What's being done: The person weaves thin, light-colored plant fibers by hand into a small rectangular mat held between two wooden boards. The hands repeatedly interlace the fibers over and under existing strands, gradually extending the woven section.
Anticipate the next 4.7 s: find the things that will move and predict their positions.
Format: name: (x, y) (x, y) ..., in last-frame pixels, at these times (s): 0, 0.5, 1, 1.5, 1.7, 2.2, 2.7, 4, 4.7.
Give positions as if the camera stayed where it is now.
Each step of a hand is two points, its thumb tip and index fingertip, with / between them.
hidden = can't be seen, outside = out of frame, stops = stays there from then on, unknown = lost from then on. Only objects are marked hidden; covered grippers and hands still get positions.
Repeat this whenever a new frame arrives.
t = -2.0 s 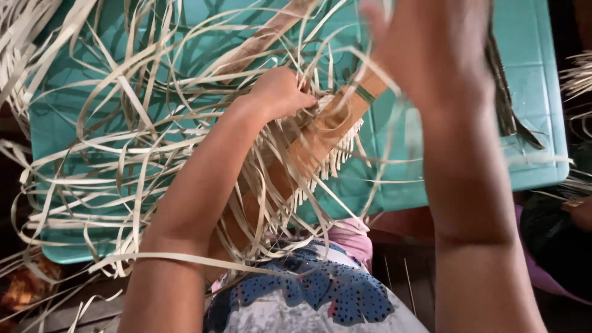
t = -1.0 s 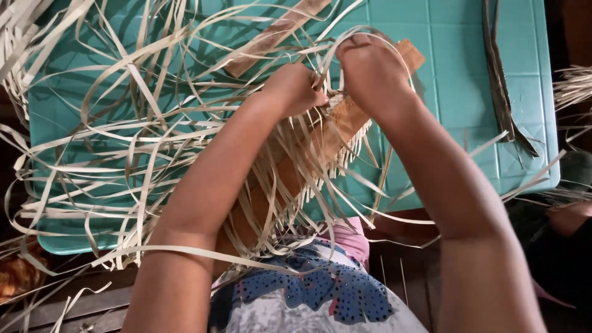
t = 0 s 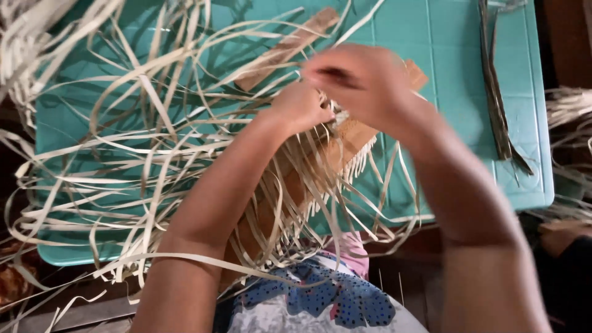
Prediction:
woven fiber mat clamped between wooden boards: (307, 166) (299, 173) (313, 162) stops
short wooden slat: (287, 48) (269, 10) (302, 16) stops
left hand: (331, 114)/(314, 116) (330, 108)/(320, 110) (331, 116)/(317, 121) (328, 112)/(314, 121) (325, 114)/(311, 122) (345, 94)/(316, 119) (321, 120)/(318, 122) (336, 103)/(324, 108) (340, 101)/(337, 110)
right hand: (321, 78)/(319, 87) (282, 45)/(243, 29) (360, 99)/(362, 104) (388, 45)/(383, 75) (380, 52)/(378, 77) (363, 84)/(369, 95) (354, 112)/(338, 108) (349, 110)/(349, 101) (340, 104)/(341, 99)

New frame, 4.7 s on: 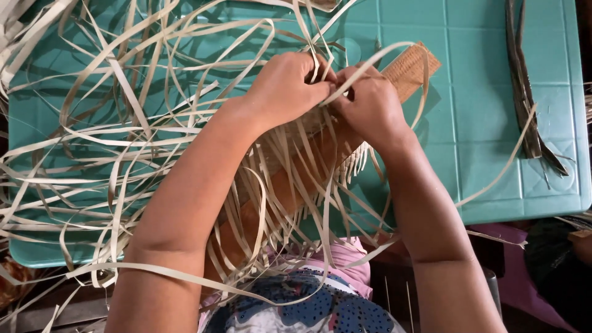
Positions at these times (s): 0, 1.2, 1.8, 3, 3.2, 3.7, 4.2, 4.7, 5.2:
woven fiber mat clamped between wooden boards: (303, 161) (301, 167) (301, 165) (299, 166) (299, 165) (302, 165) (301, 172) stops
left hand: (328, 85)/(324, 96) (297, 76)/(299, 85) (310, 75)/(316, 75) (342, 117)/(327, 132) (321, 104)/(310, 117) (357, 112)/(354, 118) (339, 94)/(354, 76) (293, 160)/(295, 179) (349, 110)/(345, 105)
right hand: (331, 90)/(335, 85) (340, 97)/(340, 103) (334, 94)/(333, 85) (337, 95)/(337, 97) (336, 92)/(340, 88) (356, 99)/(346, 94) (372, 162)/(374, 168) (365, 106)/(357, 105) (355, 94)/(344, 98)

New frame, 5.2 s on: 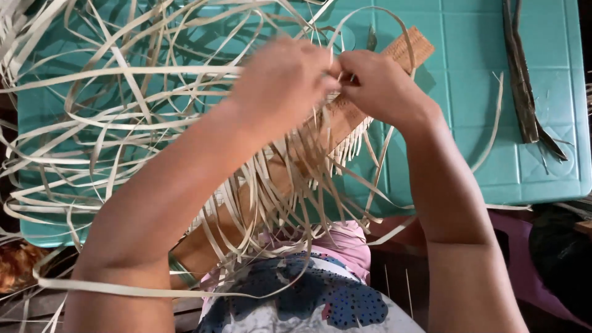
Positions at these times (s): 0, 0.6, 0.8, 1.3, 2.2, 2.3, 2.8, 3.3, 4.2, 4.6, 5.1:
left hand: (337, 91)/(334, 87) (286, 83)/(280, 90) (291, 83)/(283, 93) (290, 83)/(279, 92) (281, 87)/(282, 90) (278, 85)/(281, 90) (282, 84)/(282, 89) (283, 85)/(283, 91) (277, 82)/(273, 91) (273, 80)/(269, 91) (266, 82)/(260, 93)
right hand: (346, 78)/(336, 83) (327, 68)/(322, 67) (313, 73)/(318, 73) (323, 68)/(329, 62) (297, 77)/(310, 73) (298, 76)/(313, 75) (292, 84)/(296, 75) (297, 88)/(300, 86) (286, 91)/(292, 89) (283, 89)/(289, 90) (277, 91)/(298, 93)

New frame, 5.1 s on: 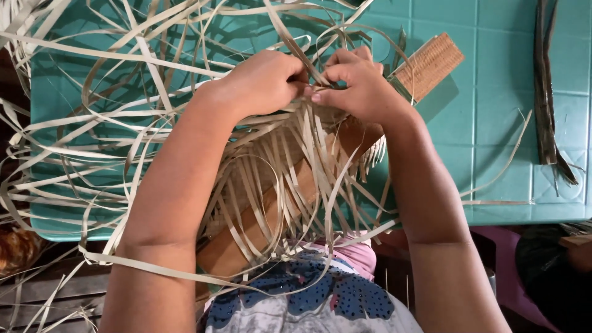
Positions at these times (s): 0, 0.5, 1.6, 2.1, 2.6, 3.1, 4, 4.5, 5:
left hand: (304, 87)/(296, 98) (312, 88)/(300, 98) (320, 89)/(319, 92) (320, 88)/(316, 91) (301, 86)/(283, 87) (324, 89)/(294, 93) (325, 89)/(321, 94) (328, 92)/(321, 102) (327, 89)/(314, 104)
right hand: (312, 97)/(334, 100) (323, 83)/(329, 93) (329, 80)/(342, 87) (322, 74)/(329, 79) (319, 113)/(325, 115) (295, 271)/(290, 265) (338, 78)/(336, 87) (395, 22)/(398, 35) (333, 71)/(352, 79)

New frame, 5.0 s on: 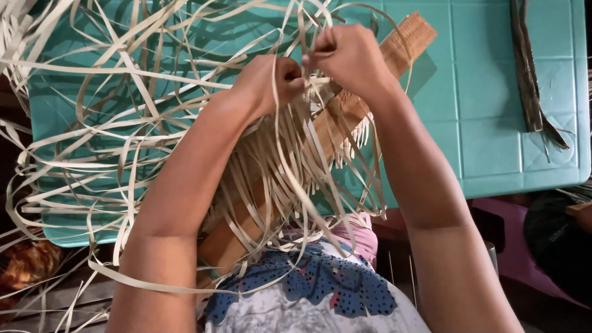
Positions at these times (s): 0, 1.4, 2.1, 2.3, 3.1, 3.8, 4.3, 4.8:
left hand: (301, 80)/(290, 96) (304, 76)/(290, 84) (306, 79)/(291, 87) (311, 81)/(294, 88) (315, 81)/(300, 89) (317, 79)/(310, 92) (318, 80)/(316, 90) (319, 82)/(315, 85)
right hand: (303, 62)/(320, 67) (325, 74)/(331, 76) (315, 67)/(331, 77) (313, 53)/(326, 64) (328, 86)/(350, 101) (329, 66)/(343, 81) (360, 14)/(358, 27) (327, 59)/(334, 72)

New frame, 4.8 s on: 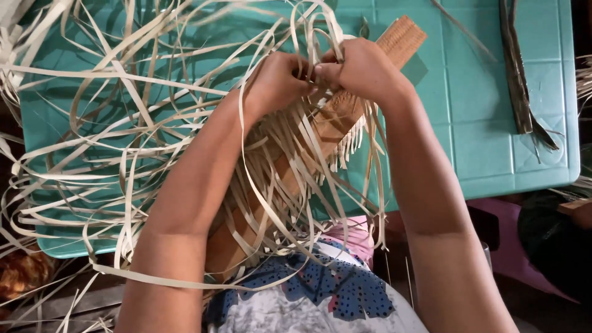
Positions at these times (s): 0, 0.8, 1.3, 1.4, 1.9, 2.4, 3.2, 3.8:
left hand: (313, 89)/(309, 92) (319, 85)/(311, 97) (315, 83)/(294, 86) (316, 81)/(292, 89) (318, 83)/(301, 96) (315, 84)/(290, 87) (316, 86)/(295, 92) (319, 86)/(293, 85)
right hand: (320, 67)/(327, 79) (336, 100)/(337, 100) (397, 178)/(416, 142) (405, 207)/(427, 194) (392, 173)/(395, 173) (356, 115)/(360, 116) (331, 13)/(324, 36) (327, 165)/(321, 127)

